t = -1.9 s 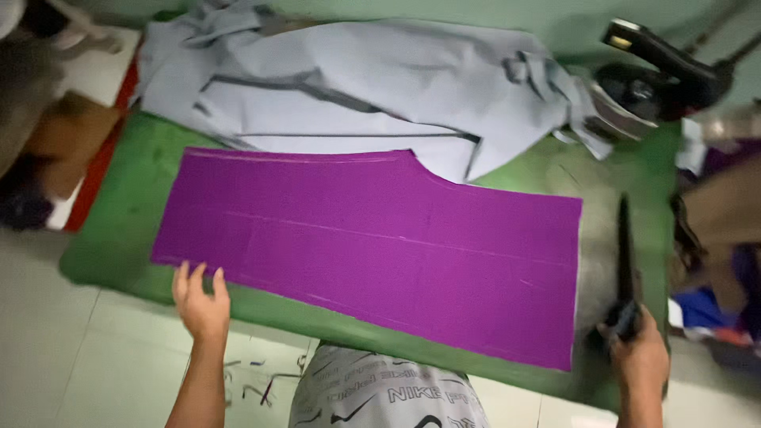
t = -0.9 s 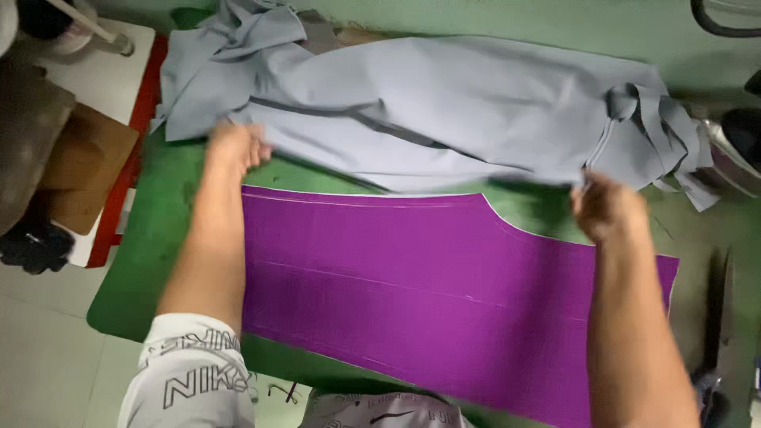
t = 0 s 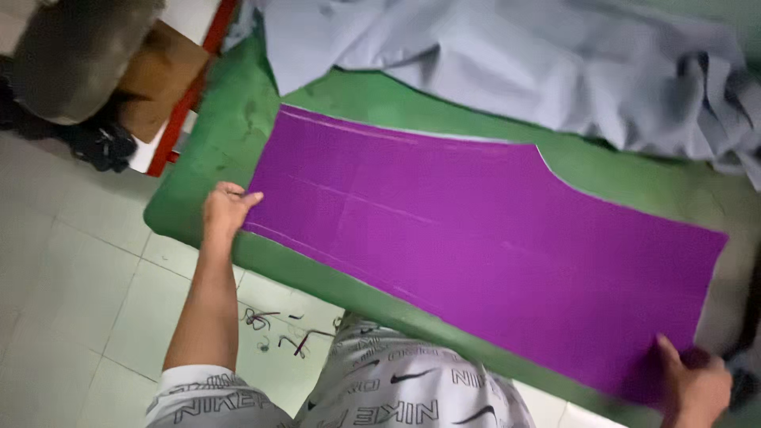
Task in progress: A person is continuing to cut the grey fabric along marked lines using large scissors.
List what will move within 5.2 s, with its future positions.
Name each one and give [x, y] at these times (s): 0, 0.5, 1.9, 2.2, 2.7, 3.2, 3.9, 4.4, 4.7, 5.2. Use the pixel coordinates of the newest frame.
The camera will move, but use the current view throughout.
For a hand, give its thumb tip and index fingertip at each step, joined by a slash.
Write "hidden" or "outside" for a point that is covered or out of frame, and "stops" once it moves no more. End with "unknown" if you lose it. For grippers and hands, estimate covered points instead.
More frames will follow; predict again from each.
large tailor's scissors: [760, 335] [760, 335] [674, 209] [638, 168] [601, 164] [588, 166] [567, 164] [567, 157] [550, 158] [544, 162]
purple trouser pattern piece: [476, 244] [470, 244] [439, 229] stops
left hand: [263, 200]/[243, 199] [262, 207]/[239, 198] [550, 161]/[522, 157] [541, 172]/[528, 172] [541, 172]/[536, 167] [542, 174]/[537, 169] [543, 173]/[537, 169] [544, 181]/[535, 177] [545, 183]/[536, 181] [546, 189]/[533, 187]
right hand: [659, 340]/[684, 367] [649, 371]/[670, 383] [737, 267]/[729, 265] [715, 195]/[723, 194] [671, 187]/[634, 162] [657, 192]/[638, 177] [634, 189]/[603, 171] [626, 178]/[601, 180] [602, 179]/[588, 173] [592, 181]/[578, 185]

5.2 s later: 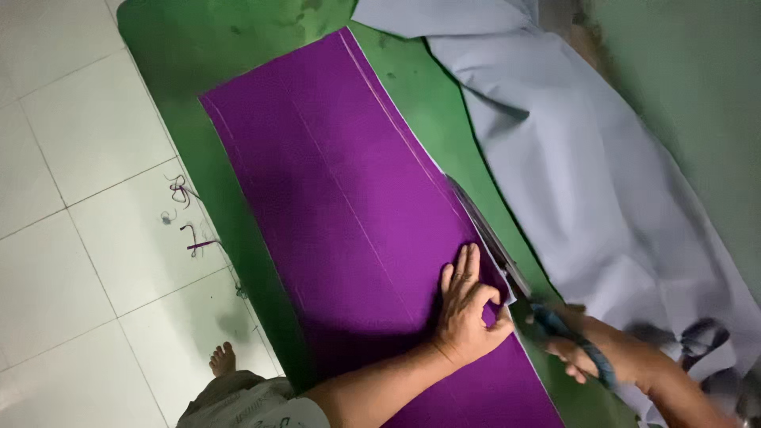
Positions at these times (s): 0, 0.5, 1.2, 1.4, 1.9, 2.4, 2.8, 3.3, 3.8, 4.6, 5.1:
large tailor's scissors: [523, 289] [504, 264] [493, 250] [493, 256] outside outside outside outside outside outside outside
purple trouser pattern piece: [383, 267] [383, 267] [383, 267] [383, 267] [383, 267] [383, 267] [383, 267] [383, 267] [414, 308] [415, 312] [410, 305]
thin grey fabric strip: hidden [478, 256] [478, 256] [478, 256] [474, 208] [487, 191] outside outside stops
left hand: [502, 318]/[493, 307] [497, 319]/[489, 306] [494, 318]/[484, 306] [494, 320]/[485, 305] [488, 276]/[486, 267] [480, 175]/[484, 175] outside [284, 89]/[261, 61] [286, 99]/[276, 79] [253, 112]/[239, 79] [247, 104]/[235, 72]
right hand: [545, 346]/[531, 335] [520, 320]/[515, 313] [517, 308]/[497, 278] [507, 314]/[507, 315] outside outside outside outside outside outside outside

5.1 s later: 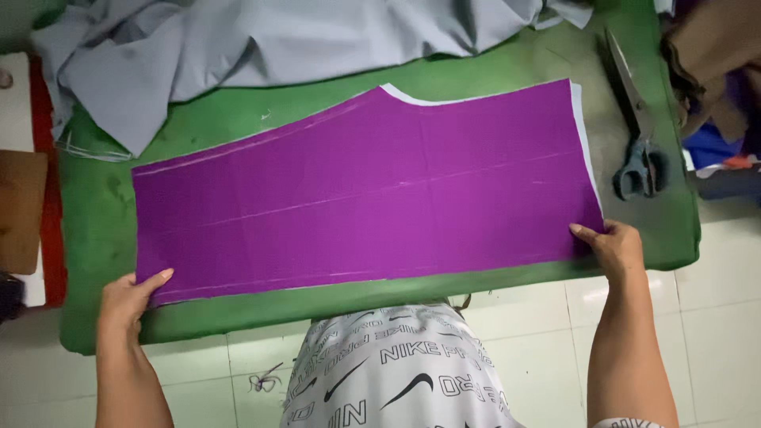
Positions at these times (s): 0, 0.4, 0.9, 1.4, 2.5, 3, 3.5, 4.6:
purple trouser pattern piece: [380, 190] [383, 192] [379, 195] [396, 187] [413, 194] [397, 184] [397, 184] [379, 188]
cut grey trouser panel: [578, 113] [581, 117] [575, 98] [576, 87] [232, 297] stops
left hand: [173, 275]/[144, 280] [167, 262]/[156, 269] [289, 168]/[283, 159] [360, 121]/[356, 105] [278, 186]/[245, 172] [231, 205]/[191, 199] [180, 256]/[167, 258] [230, 288]/[231, 282]
right hand: [572, 232]/[582, 237] [578, 219]/[604, 220] [556, 127]/[574, 124] [552, 124]/[577, 105] [568, 102]/[591, 98] unknown

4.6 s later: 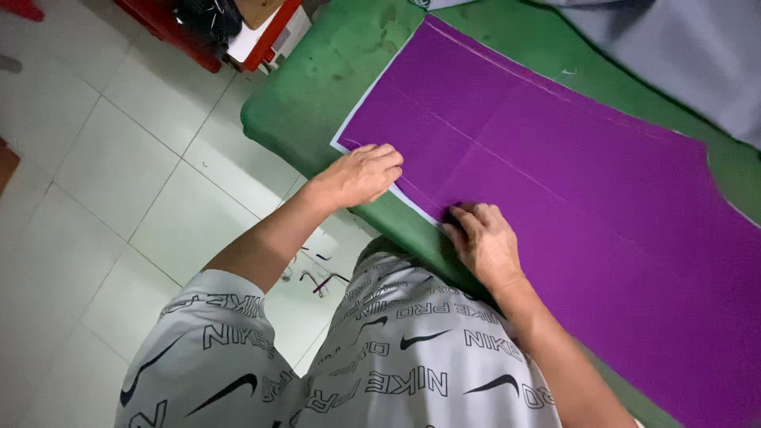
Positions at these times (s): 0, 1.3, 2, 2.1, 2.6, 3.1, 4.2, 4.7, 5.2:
purple trouser pattern piece: [601, 226] [578, 215] [581, 211] [582, 211] [587, 223] stops
left hand: [390, 185]/[394, 181] [399, 195]/[397, 194] [401, 190]/[404, 189] [400, 192]/[401, 187] [396, 193]/[409, 168] [402, 154]/[413, 113] [470, 172]/[478, 125] [453, 164]/[453, 116] [420, 174]/[420, 156]
right hand: [446, 231]/[453, 218] [446, 238]/[448, 234] [444, 232]/[448, 222] [445, 232]/[448, 225] [441, 223]/[452, 209] [460, 206]/[503, 179] [713, 365]/outside [719, 362]/outside unknown

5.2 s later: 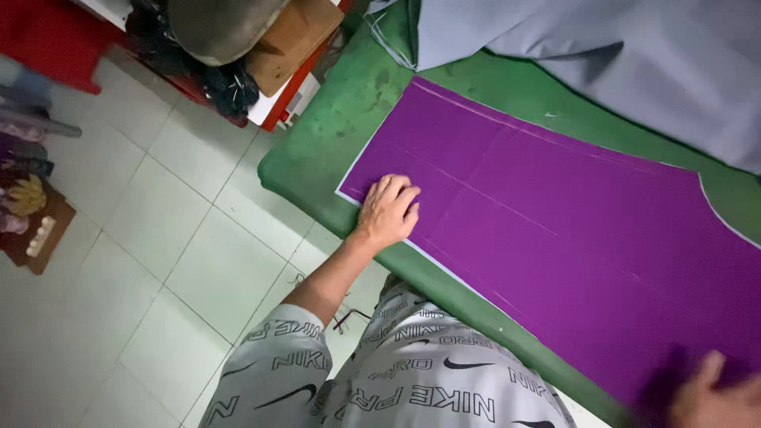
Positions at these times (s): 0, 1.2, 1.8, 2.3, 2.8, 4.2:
large crumpled grey fabric: [624, 65] [624, 65] [624, 65] [684, 61] [649, 80] [614, 116]
left hand: [416, 209]/[416, 192] [372, 211]/[374, 200] [430, 193]/[435, 151] [588, 52]/[592, 32] [611, 45]/[602, 39] [588, 20]/[613, 1]

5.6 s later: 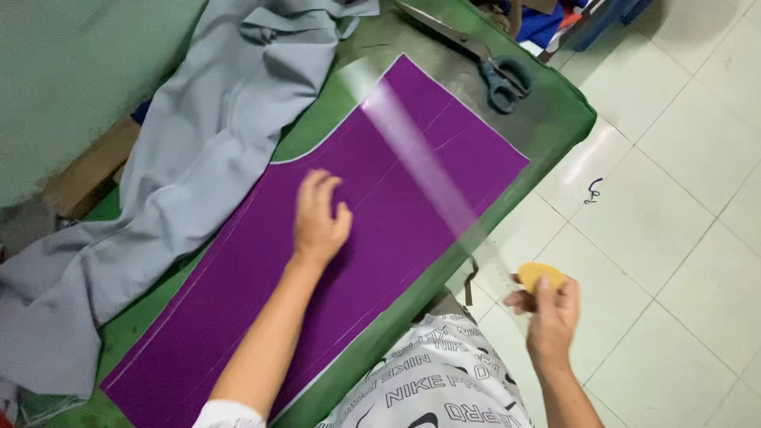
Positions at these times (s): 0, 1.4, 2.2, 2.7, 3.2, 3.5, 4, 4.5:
purple trouser pattern piece: [309, 244] [309, 244] [309, 244] [342, 219] [358, 210] [366, 205] stops
clear plastic ruler: [428, 178] [454, 163] [418, 198] stops
yellow tailor's chalk: [541, 278] [538, 215] [548, 197] [539, 188] [543, 192] [543, 189] stops
left hand: [340, 210]/[337, 183] [431, 191]/[440, 167] [495, 205]/[490, 205] [486, 198]/[485, 198] [496, 200]/[493, 200] [500, 205]/[496, 201] [493, 199]/[491, 198] [496, 202]/[499, 196]
right hand: [543, 284]/[542, 287] [540, 223]/[544, 218] [553, 204]/[557, 199] [542, 197]/[549, 190] [546, 199]/[553, 193] [547, 198]/[555, 192] [544, 197]/[553, 192] [539, 197]/[547, 191]

